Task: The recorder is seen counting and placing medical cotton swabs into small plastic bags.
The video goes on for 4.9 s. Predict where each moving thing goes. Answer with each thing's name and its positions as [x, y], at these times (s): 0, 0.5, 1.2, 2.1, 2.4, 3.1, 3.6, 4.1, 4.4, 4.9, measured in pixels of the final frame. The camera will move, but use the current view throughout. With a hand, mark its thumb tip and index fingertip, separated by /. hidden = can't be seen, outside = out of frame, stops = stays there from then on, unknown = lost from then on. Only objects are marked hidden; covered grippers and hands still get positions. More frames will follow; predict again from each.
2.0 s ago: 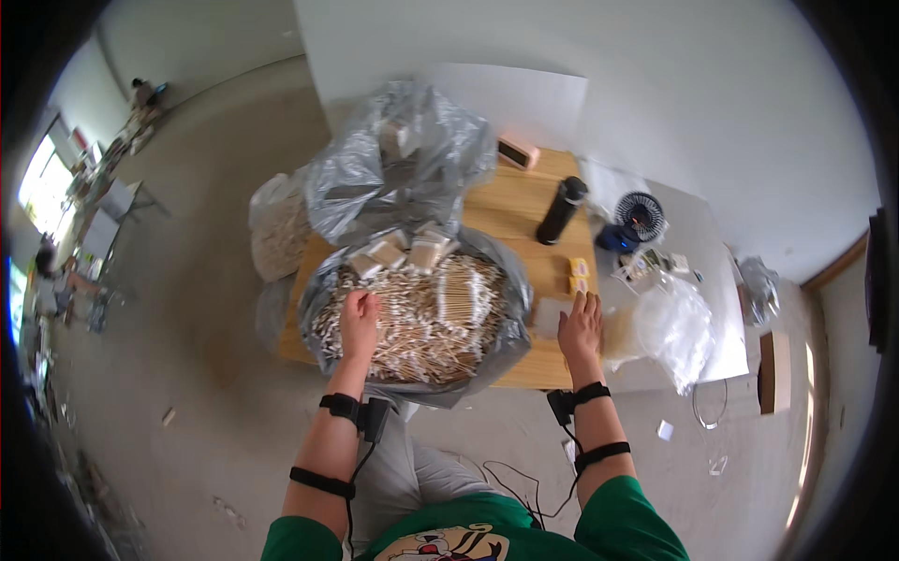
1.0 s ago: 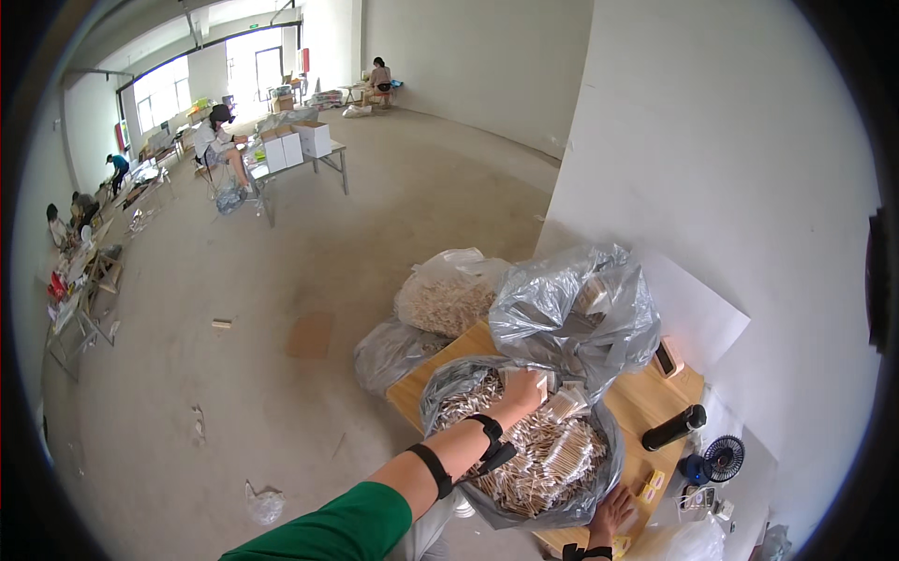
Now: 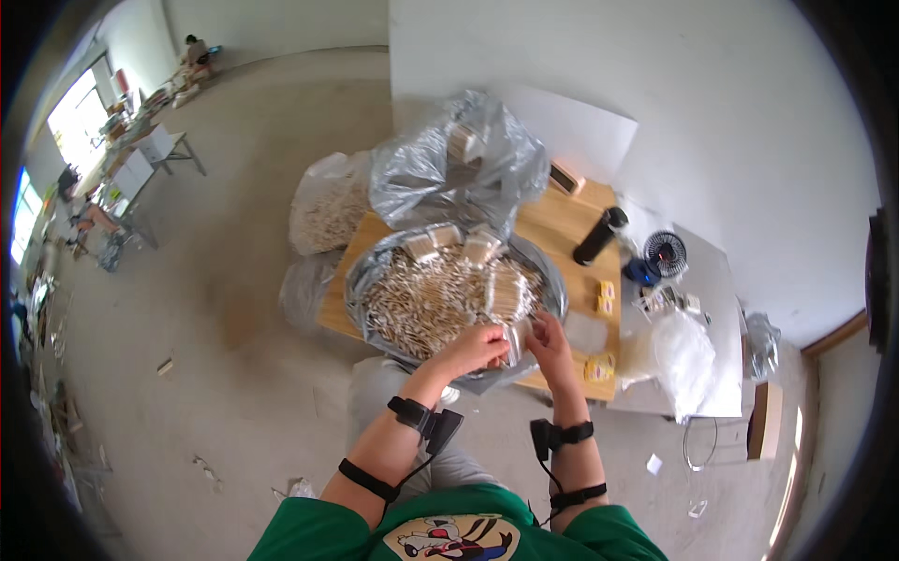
small clear plastic swab bag: [517, 338] [510, 348] [508, 354] [499, 335] [495, 332] [482, 333] [472, 326] [441, 306] [415, 299] [417, 308]
bundle of cotton swabs: [515, 344] [512, 349] [506, 357] [495, 343] [492, 339] [483, 335] [474, 330] [479, 321] [479, 324] hidden
small yellow label: hidden hidden hidden hidden hidden [479, 333] [471, 327] [472, 317] [457, 326] [459, 324]
left hand: [507, 344]/[502, 354] [509, 353]/[503, 355] [502, 357]/[493, 356] [495, 327]/[491, 325] [489, 314]/[485, 317] [472, 307]/[461, 320] [465, 304]/[457, 314] [420, 285]/[414, 296] [395, 280]/[389, 292] [391, 287]/[386, 303]
right hand: [527, 336]/[536, 313] [514, 360]/[517, 344] [519, 350]/[520, 344] [512, 323]/[510, 324] [513, 315]/[509, 315] [502, 328]/[501, 327] [489, 314]/[482, 320] [499, 305]/[499, 313] [485, 324]/[498, 319] [454, 326]/[458, 320]

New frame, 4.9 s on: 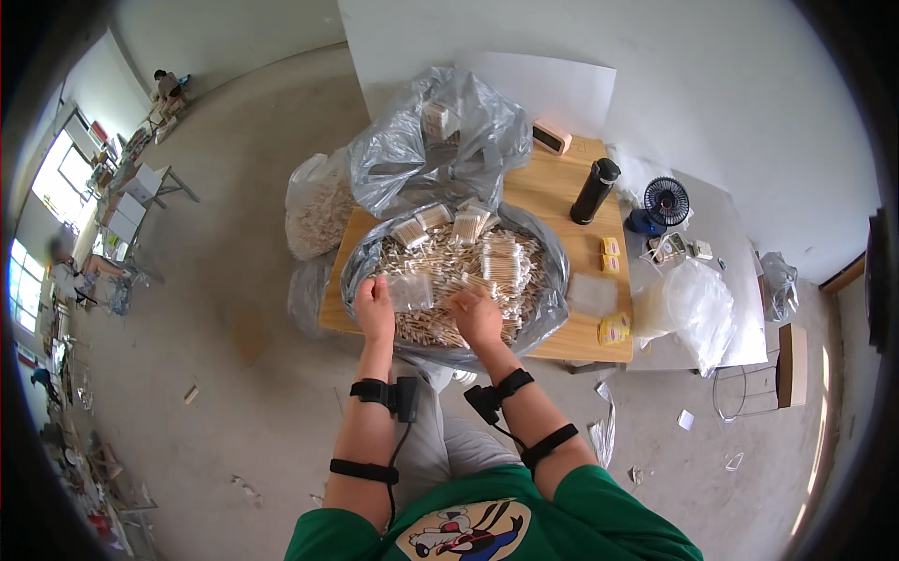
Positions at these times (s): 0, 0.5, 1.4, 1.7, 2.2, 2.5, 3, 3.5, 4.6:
small clear plastic swab bag: [410, 292] [436, 290] [541, 305] [588, 291] stops
small yellow label: [457, 300] [596, 329] [610, 326] stops
small clear plastic swab bag: [466, 226] [466, 226] [466, 226] [466, 226] [466, 226] [466, 226] [466, 226] [461, 226] [501, 284]
bundle of cotton swabs: [466, 226] [466, 226] [466, 226] [466, 226] [466, 226] [466, 226] [466, 226] [461, 226] [501, 284]
left hand: [381, 275]/[380, 291] [408, 273]/[411, 292] [510, 304]/[503, 305] [487, 310]/[482, 275] [474, 308]/[460, 272] [463, 309]/[447, 273] [462, 310]/[445, 274] [467, 311]/[450, 275] [495, 279]/[479, 269]
right hand: [454, 304]/[457, 297] [597, 334]/[599, 322] [561, 317]/[570, 303] [604, 293]/[615, 281] [506, 278]/[508, 250] [488, 274]/[485, 250] [483, 275]/[480, 253] [462, 234]/[467, 210] [526, 274]/[528, 274]

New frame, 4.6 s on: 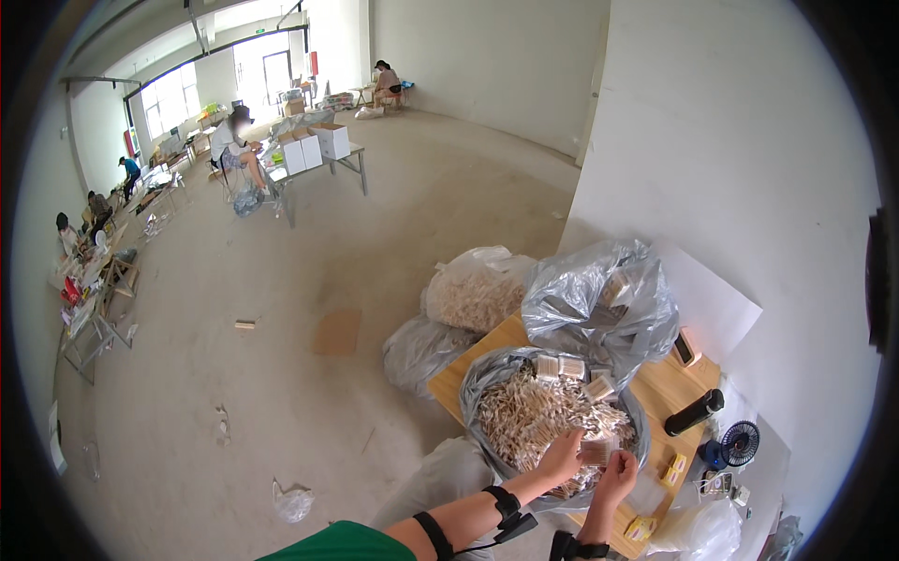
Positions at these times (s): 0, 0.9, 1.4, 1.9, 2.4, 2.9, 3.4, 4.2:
small clear plastic swab bag: [596, 452] [586, 470] [594, 458] [593, 456] [585, 456] [588, 449] [582, 438] [579, 447]
left hand: [592, 445]/[585, 430] [590, 460]/[585, 464] [589, 469]/[581, 466] [581, 442]/[575, 437] [584, 446]/[582, 440] [584, 432]/[578, 434] [569, 418]/[565, 427] [577, 429]/[562, 434]
right hand: [616, 454]/[616, 455] [595, 471]/[603, 458] [599, 467]/[609, 458] [598, 469]/[606, 460] [600, 448]/[599, 447] [603, 440]/[604, 440] [591, 447]/[593, 442] [579, 448]/[583, 447]

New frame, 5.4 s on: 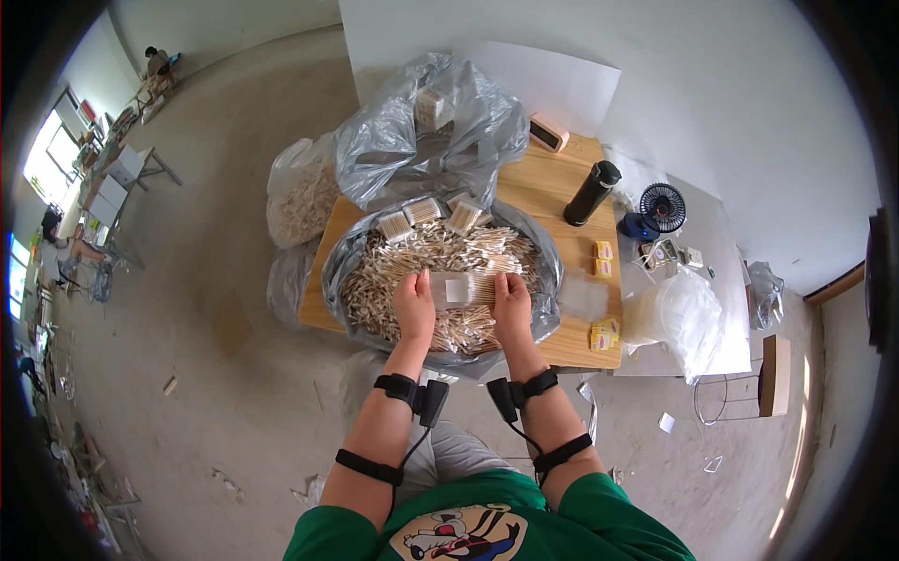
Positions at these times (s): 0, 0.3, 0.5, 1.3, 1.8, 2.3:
small clear plastic swab bag: [452, 289] [429, 284] [415, 283] [392, 290] [414, 302] [479, 314]
small yellow label: [458, 290] [434, 286] [423, 286] [440, 275] [598, 331] [612, 333]
left hand: [426, 272]/[424, 286] [405, 267]/[401, 281] [393, 262]/[388, 276] [363, 268]/[369, 279] [396, 277]/[399, 285] [456, 290]/[460, 298]
right hand: [500, 273]/[494, 281] [499, 265]/[495, 273] [498, 263]/[502, 264] [455, 279]/[455, 280] [600, 332]/[603, 325] [574, 325]/[582, 318]

